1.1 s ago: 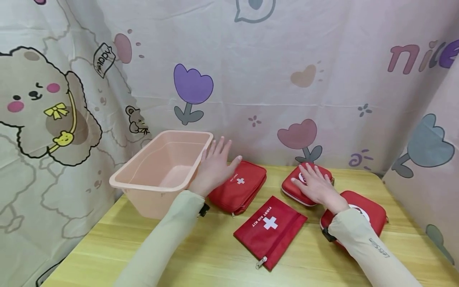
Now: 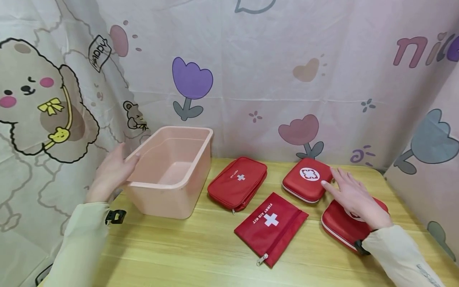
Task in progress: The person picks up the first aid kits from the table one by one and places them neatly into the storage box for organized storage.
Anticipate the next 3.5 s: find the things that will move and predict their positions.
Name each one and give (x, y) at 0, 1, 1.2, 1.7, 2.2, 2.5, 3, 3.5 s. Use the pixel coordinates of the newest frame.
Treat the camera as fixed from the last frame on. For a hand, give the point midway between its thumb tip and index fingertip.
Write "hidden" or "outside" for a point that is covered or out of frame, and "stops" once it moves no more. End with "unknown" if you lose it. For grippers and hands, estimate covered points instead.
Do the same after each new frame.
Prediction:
left hand: (123, 146) (123, 159) stops
right hand: (325, 177) (363, 204) (363, 208) (361, 208) (356, 206) (355, 205) (361, 204) unknown

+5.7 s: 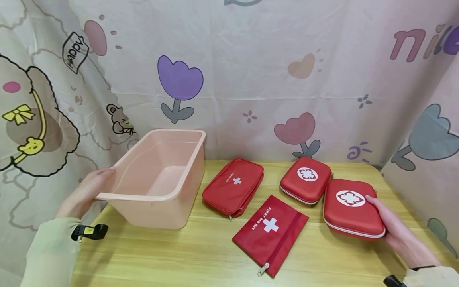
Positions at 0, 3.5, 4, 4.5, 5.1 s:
large red hard-shell first aid case: (352, 206) (328, 168) (323, 167) (317, 165) (310, 162)
right hand: (363, 201) (346, 159) (339, 158) unknown

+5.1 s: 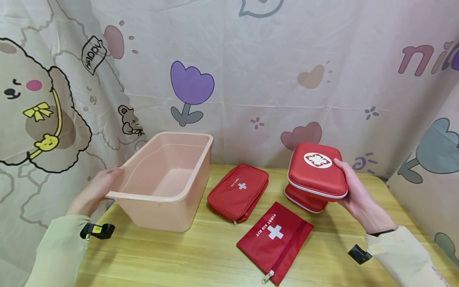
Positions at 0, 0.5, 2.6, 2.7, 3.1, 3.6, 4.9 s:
large red hard-shell first aid case: (317, 170) (312, 168) (284, 158) (282, 159) (279, 159) (274, 157) (254, 154)
right hand: (333, 161) (327, 160) (296, 149) (295, 149) (292, 149) (286, 146) (265, 144)

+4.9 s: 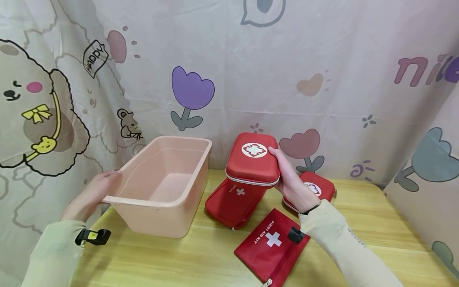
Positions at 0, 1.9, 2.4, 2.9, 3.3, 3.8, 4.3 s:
large red hard-shell first aid case: (253, 159) (227, 154) (220, 154) (214, 156) (209, 154) (203, 154) (197, 154)
right hand: (265, 149) (235, 145) (228, 144) (223, 145) (218, 143) (212, 143) (205, 143)

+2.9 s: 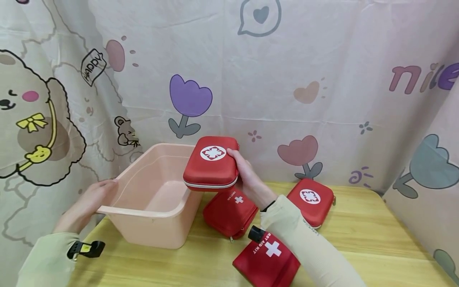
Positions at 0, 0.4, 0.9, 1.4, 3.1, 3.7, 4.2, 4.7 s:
large red hard-shell first aid case: (212, 163) (207, 161) (201, 161) (194, 161) (167, 163) (163, 166) (160, 170) (157, 179)
right hand: (221, 152) (216, 150) (210, 150) (203, 150) (174, 148) (167, 150) (161, 155) (155, 164)

